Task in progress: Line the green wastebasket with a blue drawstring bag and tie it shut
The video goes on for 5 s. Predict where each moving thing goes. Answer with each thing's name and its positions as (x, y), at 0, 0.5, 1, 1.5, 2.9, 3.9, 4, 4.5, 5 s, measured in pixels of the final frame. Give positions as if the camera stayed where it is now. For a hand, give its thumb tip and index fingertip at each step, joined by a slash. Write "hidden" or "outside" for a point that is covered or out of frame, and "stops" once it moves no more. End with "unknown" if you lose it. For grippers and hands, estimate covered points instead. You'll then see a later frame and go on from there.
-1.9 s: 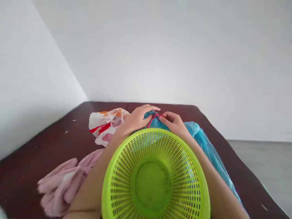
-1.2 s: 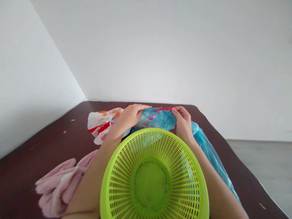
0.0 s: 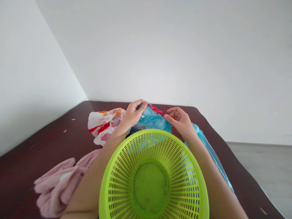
blue plastic bag with red drawstring: (152, 120) (154, 121) (153, 121) (152, 120) (157, 121) (158, 122) (158, 122) (160, 124) (160, 126)
left hand: (149, 103)/(150, 107) (156, 107)/(156, 109) (153, 106)/(153, 108) (150, 102)/(148, 105) (143, 106)/(141, 102) (149, 103)/(147, 104) (155, 107)/(153, 106) (162, 116)/(161, 111) (161, 119)/(160, 113)
right hand: (164, 115)/(167, 113) (165, 115)/(166, 115) (163, 119)/(164, 120) (160, 117)/(162, 118) (202, 103)/(204, 104) (188, 107)/(193, 104) (179, 108)/(191, 98) (165, 116)/(165, 116) (161, 118)/(162, 119)

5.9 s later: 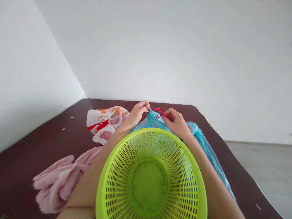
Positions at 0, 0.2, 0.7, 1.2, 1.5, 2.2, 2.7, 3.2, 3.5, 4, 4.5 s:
blue plastic bag with red drawstring: (152, 122) (153, 122) (153, 120) (149, 119) (150, 119) (154, 119) (151, 116) (155, 117) (156, 119) stops
left hand: (148, 112)/(146, 110) (149, 109)/(147, 107) (142, 107)/(137, 102) (148, 99)/(142, 102) (149, 109)/(146, 100) (155, 112)/(152, 108) (143, 99)/(145, 105) (152, 103)/(156, 108) (162, 110)/(161, 111) (159, 115)/(156, 113) (157, 111)/(154, 107)
right hand: (162, 118)/(164, 118) (168, 113)/(169, 116) (177, 110)/(181, 112) (169, 109)/(155, 124) (166, 109)/(159, 117) (170, 111)/(173, 112) (189, 102)/(183, 110) (163, 116)/(160, 117) (163, 114)/(164, 110) (173, 109)/(171, 112) (168, 115)/(167, 114)

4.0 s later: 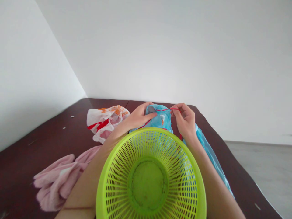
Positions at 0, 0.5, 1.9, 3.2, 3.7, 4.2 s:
left hand: (159, 114)/(156, 112) (157, 110)/(154, 106) (137, 94)/(139, 96) (154, 106)/(155, 107) (167, 81)/(160, 79) (159, 99)/(161, 103)
right hand: (173, 108)/(171, 111) (168, 114)/(167, 114) (182, 104)/(180, 107) (167, 113)/(168, 111) (169, 98)/(169, 104) (173, 105)/(177, 109)

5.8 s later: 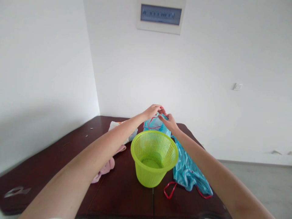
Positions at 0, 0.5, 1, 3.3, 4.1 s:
left hand: (161, 110)/(164, 114) (157, 116)/(158, 117) (145, 118)/(147, 115) (138, 133)/(146, 135) (147, 118)/(149, 118)
right hand: (159, 116)/(165, 118) (159, 120)/(161, 120) (172, 124)/(171, 123) (169, 117)/(169, 119) (161, 121)/(164, 122)

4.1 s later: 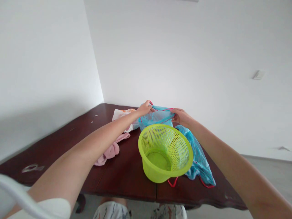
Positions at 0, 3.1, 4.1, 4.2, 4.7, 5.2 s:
blue plastic bag with red drawstring: (157, 118) (195, 139) (201, 145) (206, 142) (220, 147) (210, 131)
small knotted white and orange plastic bag: hidden (136, 118) (138, 117) (139, 119) (146, 119) (146, 119)
left hand: (152, 108)/(154, 107) (130, 118)/(135, 114) (137, 120)/(135, 115) (133, 112)/(133, 109) (207, 181)/(198, 126) unknown
right hand: (168, 111)/(171, 112) (209, 131)/(207, 133) (208, 132)/(205, 129) (216, 127)/(213, 122) (243, 129)/(232, 114) (194, 148)/(201, 139)

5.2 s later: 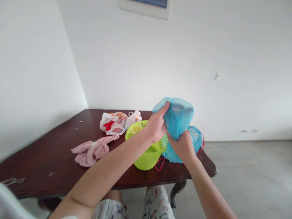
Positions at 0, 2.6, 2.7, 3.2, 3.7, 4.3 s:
blue plastic bag with red drawstring: (178, 119) hidden hidden hidden (147, 104) (144, 141)

